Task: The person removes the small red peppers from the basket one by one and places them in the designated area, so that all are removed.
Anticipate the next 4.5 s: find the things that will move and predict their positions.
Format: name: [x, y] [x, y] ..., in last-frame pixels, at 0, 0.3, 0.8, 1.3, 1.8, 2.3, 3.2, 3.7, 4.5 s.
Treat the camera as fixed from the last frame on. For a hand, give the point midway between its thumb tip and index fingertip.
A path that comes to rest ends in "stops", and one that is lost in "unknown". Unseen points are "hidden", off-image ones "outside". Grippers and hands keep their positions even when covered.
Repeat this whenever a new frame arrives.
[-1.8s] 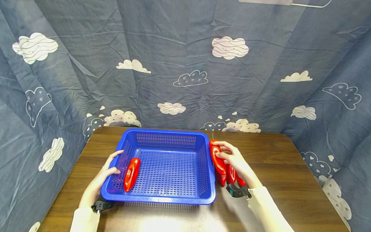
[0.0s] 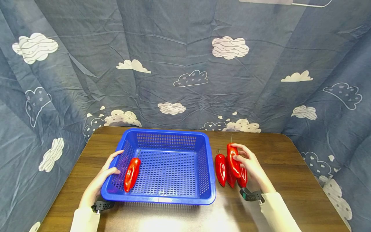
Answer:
small red pepper: [234, 161] [236, 162] [239, 163] [245, 164] [249, 165] [251, 169] [251, 172] stops
right hand: [237, 150] [240, 151] [244, 152] [250, 153] [254, 154] [255, 157] [254, 162] [254, 162] [257, 155]

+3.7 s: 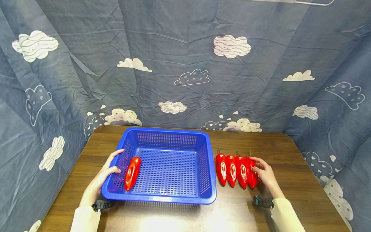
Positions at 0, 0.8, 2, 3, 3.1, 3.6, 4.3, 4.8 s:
right hand: [255, 161] [258, 155] [238, 148] [221, 143] [218, 142] [204, 139] [190, 141] [181, 145]

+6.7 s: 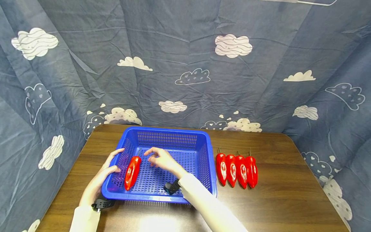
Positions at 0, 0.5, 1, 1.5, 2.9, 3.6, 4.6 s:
small red pepper: [133, 173] [133, 173] [133, 173] [132, 173] [152, 166] [156, 162] [164, 161]
right hand: [154, 157] [146, 162] [141, 166] [139, 167] [153, 161] [157, 158] [165, 155]

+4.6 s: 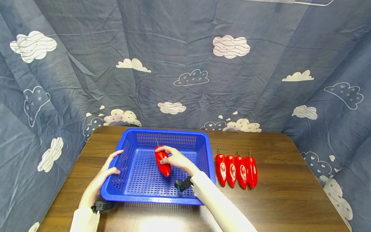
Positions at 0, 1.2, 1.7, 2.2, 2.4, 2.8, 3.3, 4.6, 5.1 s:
small red pepper: [163, 162] [186, 156] [194, 155] [195, 154] [198, 154] [206, 154] [216, 155] [237, 159] [242, 161]
right hand: [165, 156] [187, 149] [196, 147] [198, 147] [200, 147] [208, 147] [218, 147] [240, 151] [247, 153]

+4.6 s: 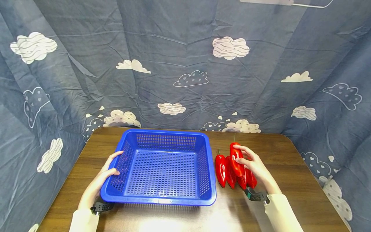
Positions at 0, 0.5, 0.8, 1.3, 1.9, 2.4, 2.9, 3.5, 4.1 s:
small red pepper: [237, 160] [242, 162] [246, 163] [253, 165] [259, 167] [261, 169] [263, 171] [262, 174] [261, 174]
right hand: [239, 152] [246, 153] [250, 154] [256, 157] [262, 159] [265, 160] [266, 162] stops

